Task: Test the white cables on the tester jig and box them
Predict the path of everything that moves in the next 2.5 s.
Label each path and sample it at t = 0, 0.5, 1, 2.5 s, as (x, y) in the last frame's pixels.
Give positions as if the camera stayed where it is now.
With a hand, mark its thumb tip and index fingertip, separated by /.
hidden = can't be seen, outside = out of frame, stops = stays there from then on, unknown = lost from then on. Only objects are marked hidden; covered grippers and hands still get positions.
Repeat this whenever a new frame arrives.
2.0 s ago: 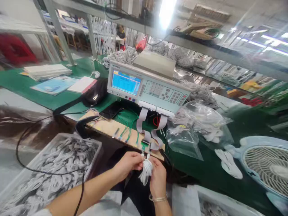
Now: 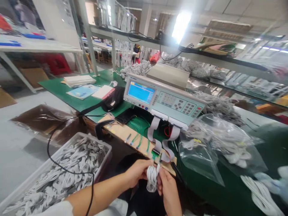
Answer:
coiled white cable: (152, 178) (146, 178) (133, 182) (154, 184)
left hand: (153, 162)/(156, 169) (152, 161)/(154, 168) (137, 164)/(139, 168) (154, 167)/(150, 171)

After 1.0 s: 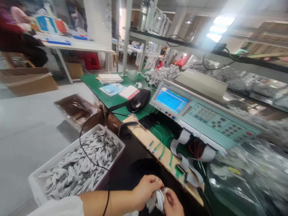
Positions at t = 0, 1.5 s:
coiled white cable: (157, 200) (181, 212)
left hand: (163, 181)/(163, 185) (182, 190)/(176, 194)

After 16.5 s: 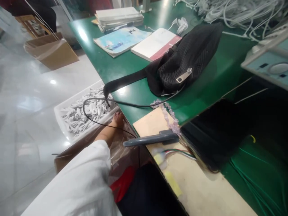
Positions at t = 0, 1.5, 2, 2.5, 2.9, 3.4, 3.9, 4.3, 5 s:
plastic-lined cardboard box: hidden (97, 157) (114, 155) (108, 159) stops

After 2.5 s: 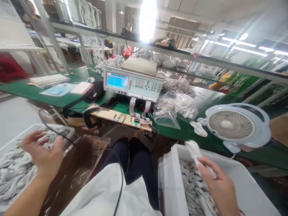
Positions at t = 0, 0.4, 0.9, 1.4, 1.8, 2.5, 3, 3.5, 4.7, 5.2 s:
coiled white cable: (196, 155) (126, 142) (130, 148) (132, 140) (134, 144) (135, 143) (138, 144) (137, 139) (123, 149) (86, 156)
left hand: (61, 139)/(33, 131) (121, 140)/(126, 134) (133, 136)/(135, 137) (132, 134)/(134, 137) (137, 141)/(137, 137) (136, 132)/(136, 133) (135, 127)/(133, 130) (136, 125)/(136, 129) (125, 132)/(129, 133) (118, 149)/(120, 147)
right hand: (201, 164)/(201, 160) (125, 155)/(127, 139) (135, 136)/(136, 132) (134, 143)/(127, 143) (139, 137)/(139, 136) (141, 133)/(141, 133) (140, 127)/(139, 129) (144, 131)/(143, 131) (124, 138)/(124, 138) (183, 156)/(184, 159)

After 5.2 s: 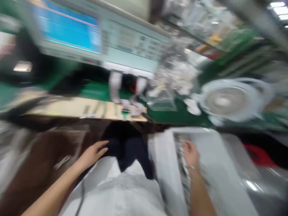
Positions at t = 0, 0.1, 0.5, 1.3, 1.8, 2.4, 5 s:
coiled white cable: hidden hidden hidden (122, 145) (123, 142) (133, 138) hidden
left hand: (108, 149)/(110, 142) (120, 155)/(122, 147) (128, 160)/(129, 152) (123, 135)/(125, 134) (128, 138)/(129, 133) (131, 127)/(130, 129) (132, 128)/(134, 125)

